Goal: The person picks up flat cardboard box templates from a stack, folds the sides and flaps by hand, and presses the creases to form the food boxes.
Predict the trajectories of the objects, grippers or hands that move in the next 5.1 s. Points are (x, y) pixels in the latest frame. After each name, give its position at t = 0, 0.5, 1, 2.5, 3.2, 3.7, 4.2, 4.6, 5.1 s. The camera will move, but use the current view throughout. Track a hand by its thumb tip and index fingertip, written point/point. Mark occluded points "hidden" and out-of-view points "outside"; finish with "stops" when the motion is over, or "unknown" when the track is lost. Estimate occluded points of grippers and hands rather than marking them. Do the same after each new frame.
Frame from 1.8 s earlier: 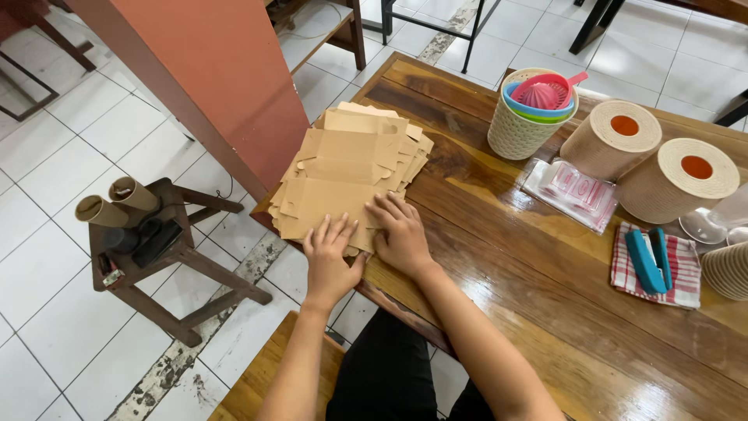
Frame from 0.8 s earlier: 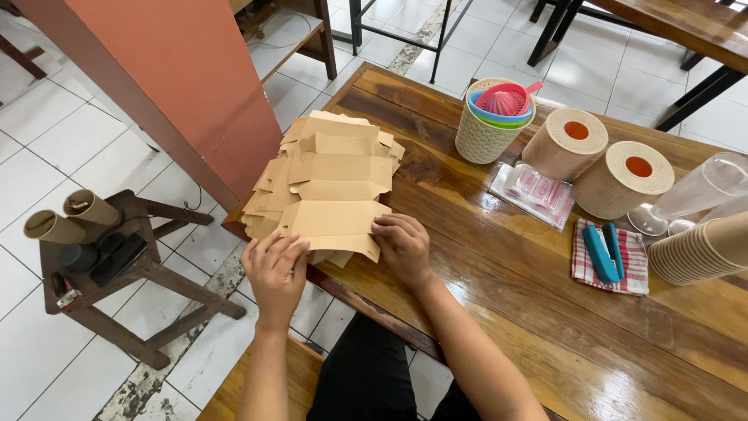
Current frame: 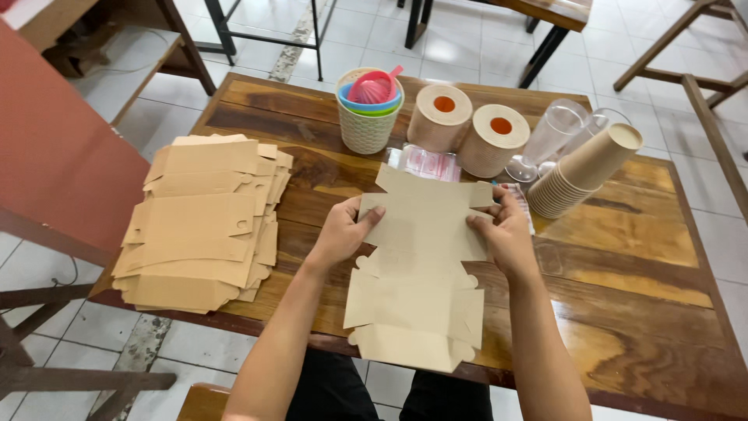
left hand: (385, 206)/(385, 211) (394, 212)/(392, 203) (393, 208)/(393, 195) (378, 216)/(385, 199) (379, 217)/(385, 206) (372, 222)/(391, 190) (376, 220)/(389, 223) (415, 243)/(412, 222) (414, 246)/(409, 218)
right hand: (467, 217)/(480, 189) (458, 226)/(468, 203) (459, 227)/(472, 202) (461, 222)/(460, 204) (468, 231)/(466, 198) (458, 224)/(447, 219) (452, 233)/(445, 228) (427, 240)/(419, 219) (418, 242)/(422, 218)

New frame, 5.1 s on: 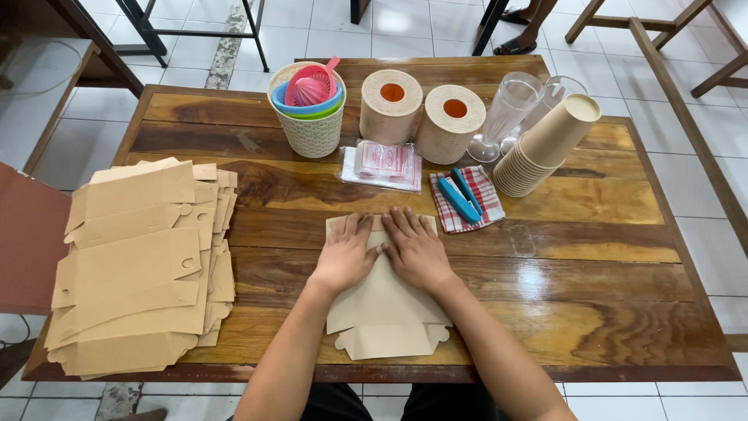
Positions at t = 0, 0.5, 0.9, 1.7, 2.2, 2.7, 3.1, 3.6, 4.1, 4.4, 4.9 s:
brown cardboard food box template: (386, 277) (387, 277) (384, 276) (384, 275) (377, 252) (369, 250) (368, 236) (373, 247) (382, 256) (394, 240) (400, 224)
left hand: (381, 249)/(372, 219) (377, 247)/(368, 215) (375, 246)/(375, 221) (366, 253)/(330, 180) (356, 229)/(351, 202) (335, 235)/(340, 211) (313, 192)/(322, 179) (343, 227)/(337, 195) (349, 216)/(352, 216) (332, 190)/(366, 209) (356, 225)/(362, 213)
right hand: (384, 245)/(385, 218) (390, 246)/(401, 213) (383, 246)/(384, 215) (416, 213)/(409, 208) (424, 243)/(418, 243) (417, 274)/(404, 263) (398, 268)/(395, 250) (427, 226)/(431, 201) (444, 247)/(418, 207) (426, 231)/(427, 218) (436, 225)/(435, 216)

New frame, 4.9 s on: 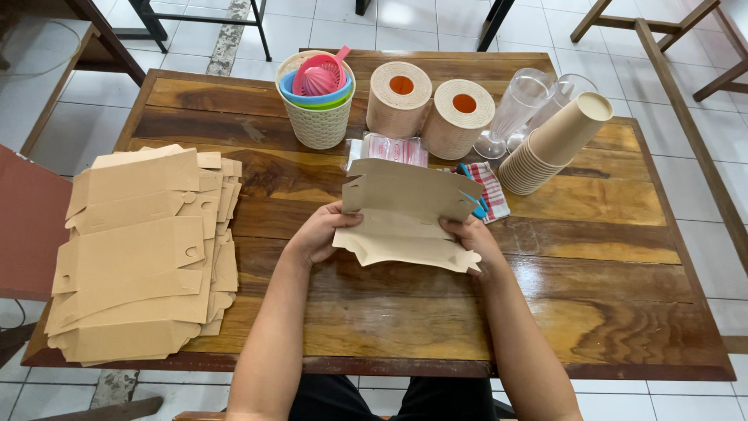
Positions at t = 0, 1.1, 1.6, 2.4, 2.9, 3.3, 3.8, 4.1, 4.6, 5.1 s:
brown cardboard food box template: (406, 219) (407, 266) (400, 299) (400, 326) (401, 327) (404, 329) (400, 325) (395, 325) (394, 328) (391, 330)
left hand: (362, 219)/(367, 207) (338, 223)/(378, 222) (375, 264)/(383, 253) (386, 282)/(390, 285) (384, 280)/(386, 286) (390, 281)/(384, 290) (383, 279)/(377, 288) (382, 278)/(371, 286) (383, 283)/(375, 292) (391, 283)/(384, 293)
right hand: (441, 221)/(441, 212) (442, 239)/(437, 225) (431, 275)/(416, 246) (403, 280)/(411, 288) (401, 280)/(416, 288) (404, 281)/(424, 288) (406, 279)/(426, 286) (405, 278)/(423, 286) (406, 278)/(421, 287) (401, 283)/(417, 291)

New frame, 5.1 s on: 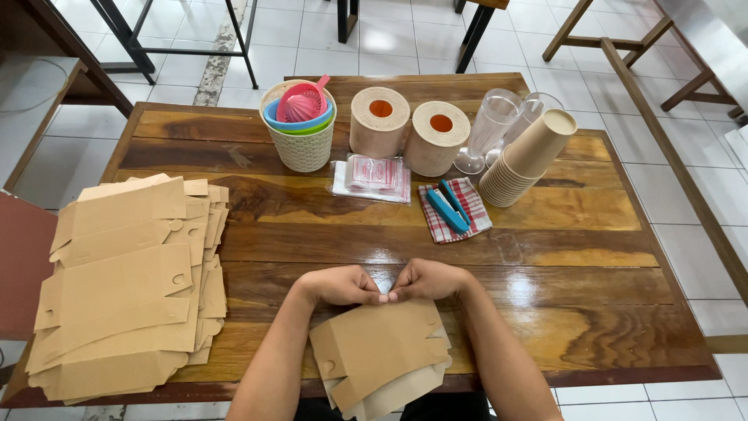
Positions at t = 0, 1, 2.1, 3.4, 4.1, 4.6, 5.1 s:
brown cardboard food box template: (381, 347) (385, 339) (391, 312) (377, 299) (379, 271) (371, 255) (390, 251)
left hand: (379, 299)/(373, 310) (381, 292)/(383, 300) (365, 274)/(369, 280) (353, 259)/(357, 263) (353, 237)/(352, 225) (327, 215)/(337, 211) (363, 256)/(365, 237)
right hand: (389, 299)/(405, 306) (395, 290)/(410, 297) (414, 276)/(425, 288) (403, 265)/(407, 274) (417, 239)/(417, 220) (422, 260)/(412, 219) (438, 213)/(431, 227)

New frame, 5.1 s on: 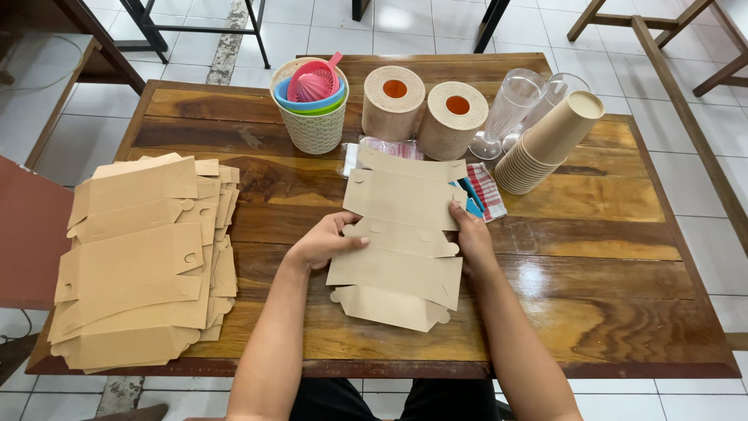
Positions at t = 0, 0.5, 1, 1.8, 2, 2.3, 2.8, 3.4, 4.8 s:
brown cardboard food box template: (400, 237) (397, 224) (395, 273) (396, 301) (388, 294) (387, 287) (387, 284) (392, 285) (429, 246)
left hand: (372, 242)/(375, 223) (362, 234)/(367, 217) (345, 244)/(364, 240) (380, 264)/(383, 242) (393, 255)/(387, 244) (389, 242)/(378, 246) (388, 234)/(372, 245) (404, 244)/(382, 240) (400, 274)/(383, 187)
right hand: (450, 200)/(442, 215) (431, 232)/(430, 222) (456, 230)/(432, 231) (421, 271)/(417, 256) (410, 259)/(409, 238) (438, 231)/(420, 221) (422, 246)/(416, 231) (409, 239)/(410, 233) (422, 227)/(402, 235)

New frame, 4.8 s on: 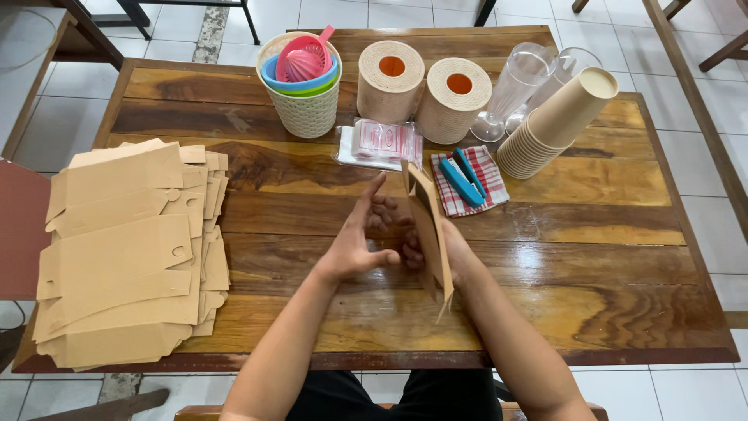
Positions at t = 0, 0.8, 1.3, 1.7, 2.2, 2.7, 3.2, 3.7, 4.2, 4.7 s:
brown cardboard food box template: (428, 234) (402, 238) (396, 239) (393, 237) (390, 227) (389, 229) (376, 217) (366, 205) (373, 218) (387, 231)
left hand: (398, 268)/(380, 174) (393, 247)/(406, 208) (369, 237)/(376, 221) (375, 229)/(381, 213) (377, 226)/(375, 209) (380, 227)/(377, 213) (364, 216)/(362, 201) (355, 207)/(350, 190) (362, 216)/(361, 202) (381, 230)/(377, 218)
right hand: (421, 214)/(400, 223) (420, 196)/(407, 215) (433, 210)/(435, 214) (442, 201)/(445, 221) (414, 215)/(419, 219) (431, 200)/(425, 218) (417, 222)/(425, 246) (407, 227)/(416, 250) (413, 233)/(424, 251) (432, 205)/(430, 235)

